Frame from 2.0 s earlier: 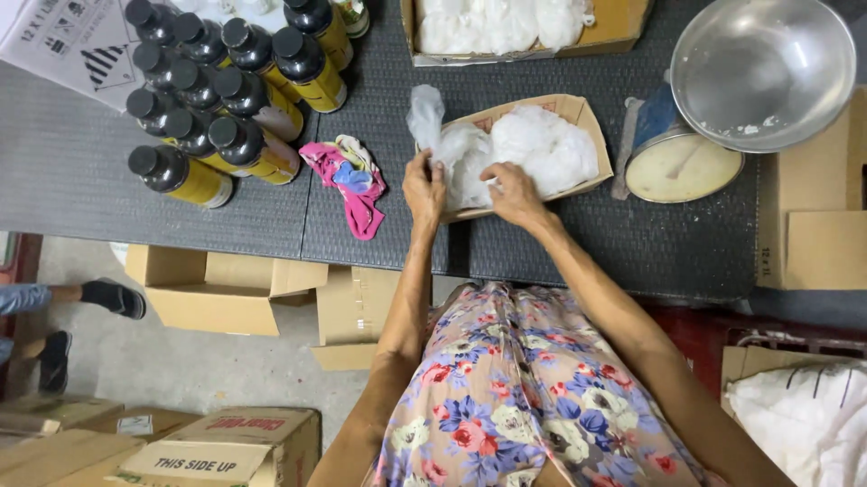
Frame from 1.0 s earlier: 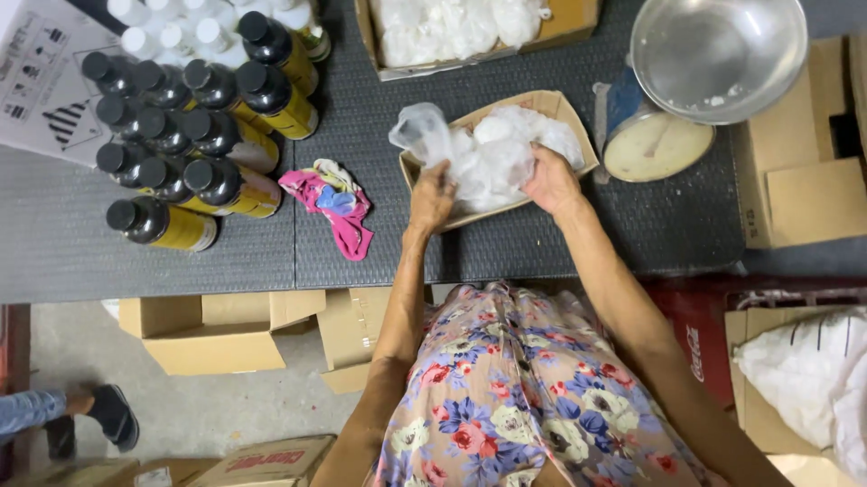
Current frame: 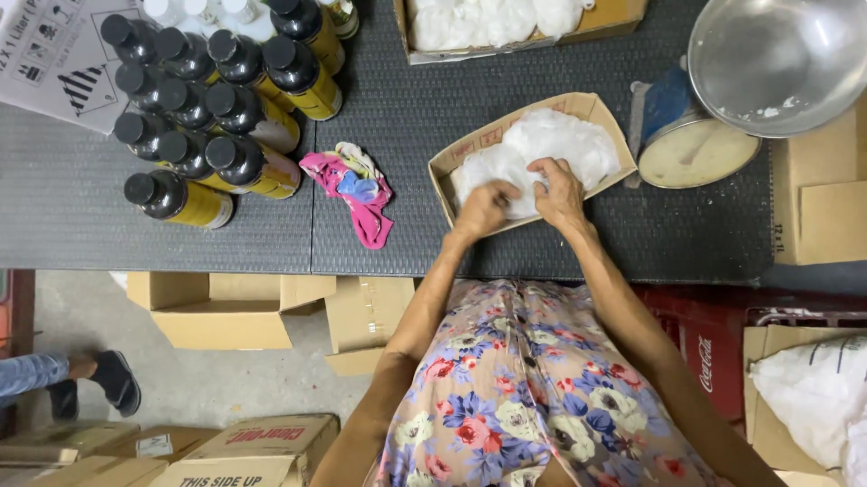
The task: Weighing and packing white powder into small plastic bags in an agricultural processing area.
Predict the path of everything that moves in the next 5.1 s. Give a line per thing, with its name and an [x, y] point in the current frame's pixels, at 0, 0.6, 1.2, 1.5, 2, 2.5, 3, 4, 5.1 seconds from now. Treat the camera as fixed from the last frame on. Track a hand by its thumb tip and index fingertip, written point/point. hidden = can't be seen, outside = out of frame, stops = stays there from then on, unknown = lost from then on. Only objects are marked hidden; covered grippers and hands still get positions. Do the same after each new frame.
small clear plastic bag: hidden hidden hidden [484, 175] [510, 161] [532, 174] [542, 190] [519, 157] [526, 163]
left hand: [497, 205]/[514, 193] [511, 201]/[521, 191] [485, 190]/[483, 182] [467, 171]/[474, 166] [481, 158]/[493, 146] [507, 175]/[504, 175] [544, 174]/[543, 167] [468, 129]/[477, 135] [491, 168]/[493, 159]
right hand: [535, 185]/[533, 168] [528, 201]/[524, 174] [557, 182]/[560, 153] [540, 180]/[555, 142] [520, 184]/[520, 176] [570, 153]/[557, 150] [553, 160]/[547, 161] [549, 163]/[551, 156] [577, 141]/[574, 143]

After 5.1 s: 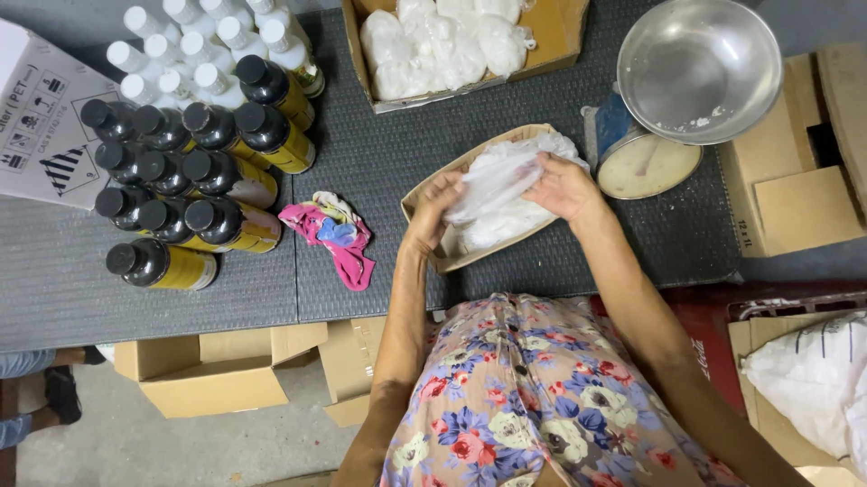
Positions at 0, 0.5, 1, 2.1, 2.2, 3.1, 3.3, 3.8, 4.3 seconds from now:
small clear plastic bag: [493, 180] [481, 184] [496, 183] [662, 168] [685, 151] [671, 51] [686, 47] [694, 74] [694, 74]
left hand: [462, 188]/[464, 179] [435, 167]/[449, 162] [453, 190]/[459, 177] [630, 170]/[627, 145] [652, 155]/[649, 128] [642, 74]/[650, 35] [680, 66]/[688, 27] outside outside
right hand: [538, 155]/[535, 157] [509, 197]/[509, 177] [539, 168]/[538, 159] [718, 191]/[729, 156] [743, 176]/[758, 136] [723, 65]/[730, 4] [732, 66]/[738, 19] outside outside

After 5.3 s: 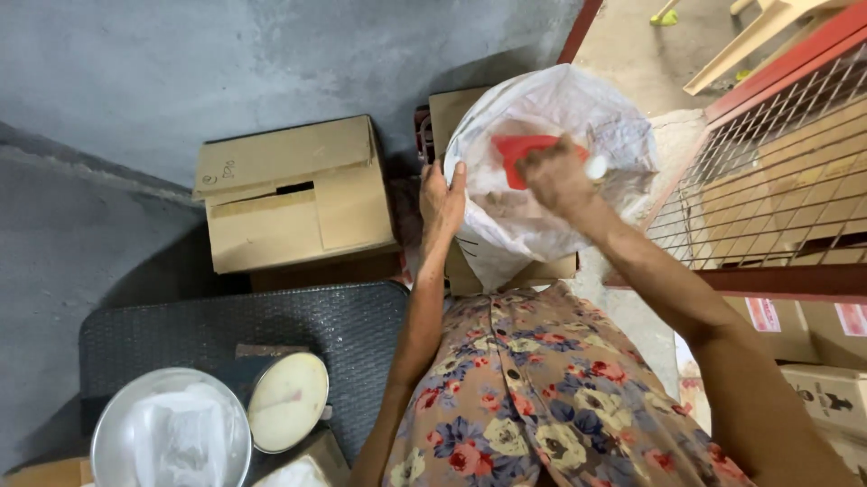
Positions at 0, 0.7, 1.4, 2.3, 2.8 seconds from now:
red plastic scoop: [534, 160] [555, 163] [536, 172] [534, 186] [524, 185]
white sack of powder: [545, 173] [538, 163] [536, 156] [564, 160] [545, 171]
left hand: [463, 166]/[450, 160] [460, 195]/[434, 157] [460, 194]/[423, 169] [507, 188]/[486, 157] [460, 182]/[450, 157]
right hand: [541, 173]/[535, 170] [570, 151]/[570, 164] [549, 175]/[548, 163] [524, 187]/[532, 175] [539, 192]/[546, 190]

